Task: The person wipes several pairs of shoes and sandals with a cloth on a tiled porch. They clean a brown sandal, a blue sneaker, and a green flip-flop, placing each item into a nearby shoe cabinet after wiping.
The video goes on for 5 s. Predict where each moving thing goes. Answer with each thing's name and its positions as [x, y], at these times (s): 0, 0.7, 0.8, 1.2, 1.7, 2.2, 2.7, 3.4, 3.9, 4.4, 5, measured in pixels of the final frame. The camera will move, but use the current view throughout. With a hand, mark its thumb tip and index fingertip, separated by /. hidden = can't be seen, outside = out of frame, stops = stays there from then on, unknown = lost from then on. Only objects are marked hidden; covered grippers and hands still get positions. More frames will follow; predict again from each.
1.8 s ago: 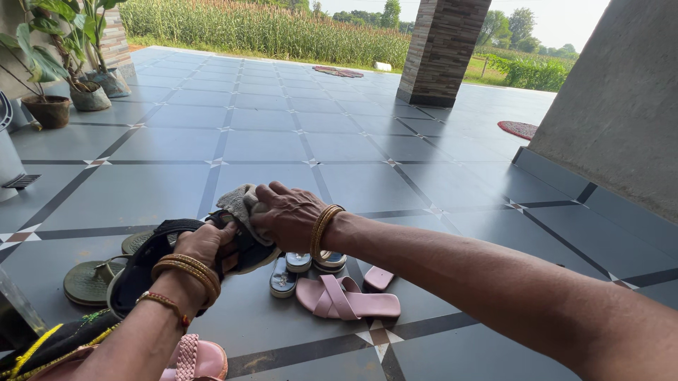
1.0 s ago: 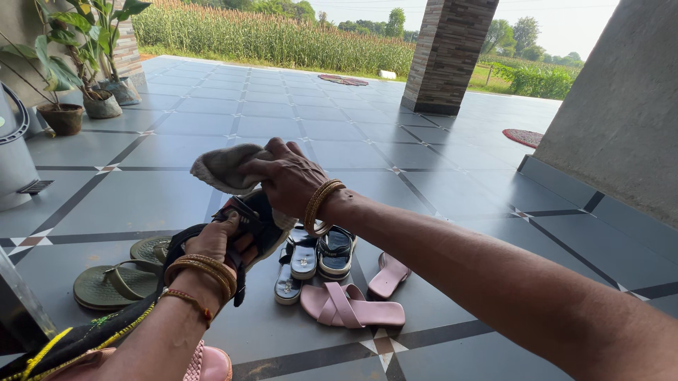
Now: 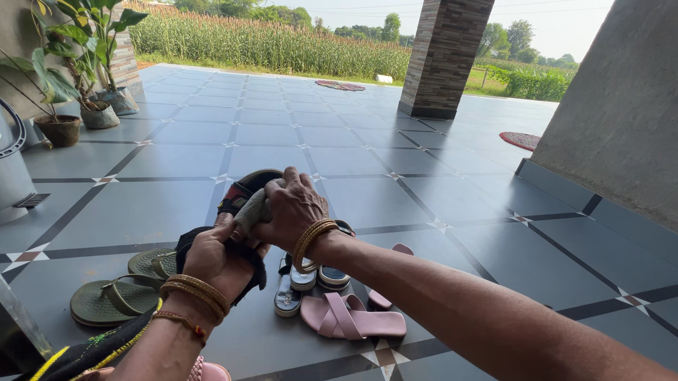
navy and teal strap sandal with white sole: [233, 222] [247, 250] [241, 252] [221, 242] [239, 259] [215, 251] [217, 249] [215, 257] [214, 255] [245, 291] [219, 262]
grey wiping cloth: [251, 213] [255, 190] [243, 182] [260, 172] [223, 211] [204, 252] [202, 238] [218, 245] [250, 201] [185, 197] [264, 202]
left hand: [229, 208]/[237, 209] [190, 205]/[238, 212] [166, 209]/[244, 203] [131, 226]/[178, 213] [170, 217]/[221, 210] [154, 196]/[199, 198] [152, 186]/[197, 188] [154, 216]/[201, 204] [142, 209]/[181, 202] [206, 218]/[222, 220] [148, 220]/[196, 209]
right hand: [258, 232]/[274, 198] [254, 212]/[252, 177] [244, 205]/[240, 170] [269, 185]/[277, 169] [248, 244]/[249, 233] [265, 282]/[260, 286] [256, 270]/[244, 269] [250, 272]/[239, 260] [247, 169]/[263, 177] [217, 209]/[222, 179] [271, 207]/[269, 218]

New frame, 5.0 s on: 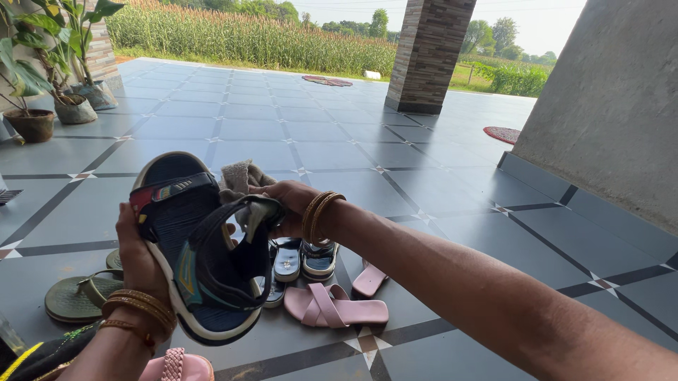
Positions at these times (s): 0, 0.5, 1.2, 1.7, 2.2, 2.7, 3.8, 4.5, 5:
navy and teal strap sandal with white sole: [199, 249] [138, 219] [228, 260] [209, 247] [227, 274] [209, 215] [176, 233] [223, 285] [179, 247]
grey wiping cloth: [244, 188] [257, 213] [227, 180] [227, 250] [195, 187] [236, 261] [209, 264] [240, 179] [211, 291]
left hand: [123, 207]/[173, 196] [71, 213]/[82, 211] [206, 211]/[209, 205] [168, 201]/[202, 208] [186, 187]/[213, 183] [143, 165]/[193, 184] [104, 190]/[156, 220] [207, 196]/[242, 225] [113, 204]/[175, 219]
right hand: [252, 193]/[249, 205] [250, 211]/[248, 217] [210, 165]/[221, 145] [220, 291]/[223, 267] [207, 205]/[199, 185] [262, 290]/[240, 284] [233, 317]/[205, 303] [249, 173]/[246, 157] [233, 350]/[211, 337]

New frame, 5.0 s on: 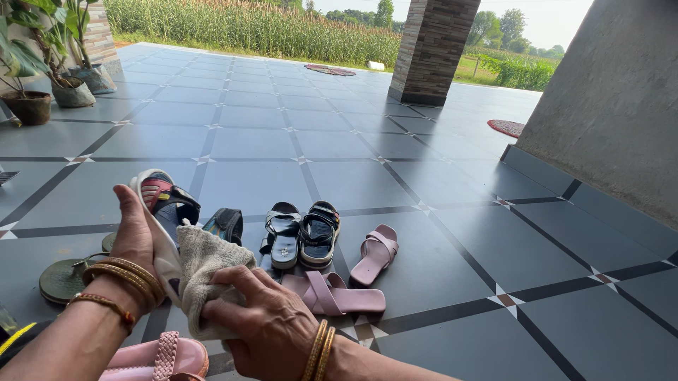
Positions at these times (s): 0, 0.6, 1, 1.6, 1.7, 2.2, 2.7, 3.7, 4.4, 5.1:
navy and teal strap sandal with white sole: [180, 231] [219, 271] [207, 259] [151, 216] [139, 221] [131, 233] [182, 229] [203, 258] [211, 270] [212, 289]
grey wiping cloth: [210, 273] [211, 193] [239, 198] [313, 181] [319, 186] [221, 245] [241, 227] [224, 291] [239, 246] [253, 244]
left hand: [114, 185]/[176, 203] [177, 176]/[242, 196] [128, 183]/[198, 190] [50, 218]/[110, 184] [24, 226]/[84, 191] [97, 218]/[150, 203] [117, 208]/[157, 196] [198, 213]/[195, 203] [177, 218]/[217, 225] [155, 230]/[205, 217]
right hand: [231, 332]/[209, 318] [219, 177]/[211, 152] [261, 197]/[255, 177] [320, 197]/[323, 181] [329, 198]/[329, 183] [220, 247]/[231, 236] [212, 239]/[224, 220] [226, 272]/[218, 259] [213, 292]/[212, 267] [165, 243]/[191, 273]

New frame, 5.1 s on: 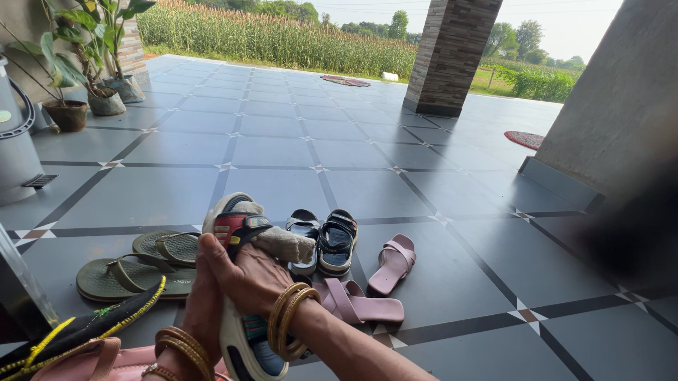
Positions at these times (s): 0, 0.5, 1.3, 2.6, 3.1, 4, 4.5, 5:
navy and teal strap sandal with white sole: [242, 286] [225, 295] [193, 245] [227, 237] [237, 239] [221, 261] [243, 256] [253, 238]
grey wiping cloth: [282, 244] [253, 298] [259, 204] [266, 263] [274, 275] [313, 245] [348, 216] [298, 212]
left hand: [194, 228]/[235, 217] [223, 238]/[245, 263] [152, 230]/[188, 229] [191, 223]/[235, 236] [200, 233]/[228, 243] [102, 227]/[146, 224] [207, 235]/[202, 243] [210, 218]/[210, 225]
right hand: [206, 240]/[223, 269] [219, 337]/[239, 324] [230, 230]/[244, 233] [186, 264]/[202, 291] [203, 298]/[225, 299] [302, 275]/[293, 256] [321, 218]/[323, 219] [283, 206]/[287, 201]

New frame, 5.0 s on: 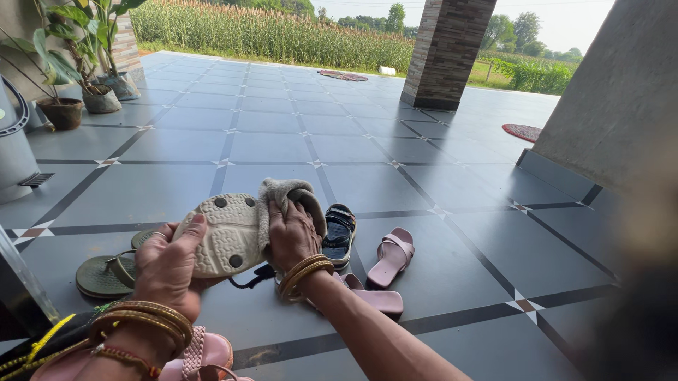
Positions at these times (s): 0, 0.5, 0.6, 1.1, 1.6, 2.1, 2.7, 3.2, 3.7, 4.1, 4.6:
navy and teal strap sandal with white sole: [242, 233] [214, 231] [209, 230] [227, 259] [217, 247] [230, 252] [195, 256] [233, 248] [221, 265] [200, 280] [195, 309]
grey wiping cloth: [288, 206] [269, 203] [293, 203] [218, 188] [253, 216] [283, 254] [261, 257] [277, 302] [284, 329] [278, 221] [245, 243]
left hand: [196, 214]/[197, 220] [146, 222]/[153, 234] [151, 229]/[157, 236] [228, 234]/[222, 220] [217, 233]/[204, 219] [214, 233]/[201, 223] [185, 232]/[164, 227] [193, 189]/[199, 194] [208, 235]/[211, 245] [184, 236]/[181, 257] [207, 291]/[188, 278]
right hand: [272, 201]/[277, 196] [258, 210]/[263, 198] [284, 198]/[291, 193] [231, 193]/[216, 191] [252, 203]/[242, 205] [289, 237]/[286, 238] [264, 226]/[275, 229] [246, 260]/[258, 240] [241, 246]/[243, 251] [285, 182]/[291, 171] [251, 268]/[222, 262]

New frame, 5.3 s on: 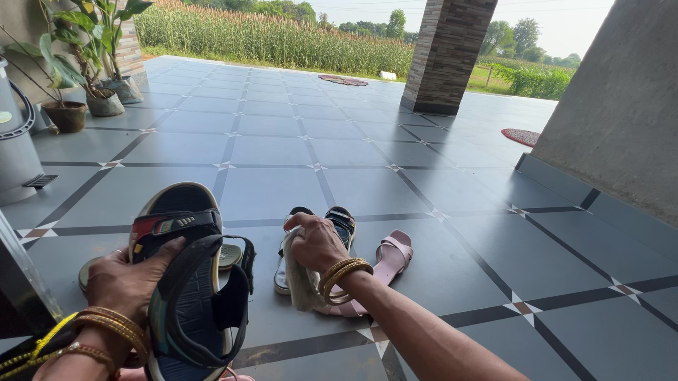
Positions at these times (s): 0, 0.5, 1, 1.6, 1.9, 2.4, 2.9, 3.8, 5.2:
navy and teal strap sandal with white sole: [191, 280] [167, 277] [135, 302] [25, 367] outside outside outside hidden hidden
grey wiping cloth: [300, 275] [263, 343] [247, 379] outside outside outside outside outside outside
left hand: [180, 245]/[171, 251] [132, 245]/[132, 252] [90, 275]/[103, 287] outside outside outside outside unknown
right hand: [299, 240]/[284, 227] [241, 316]/[221, 279] [213, 338]/[204, 330] outside outside outside outside outside unknown

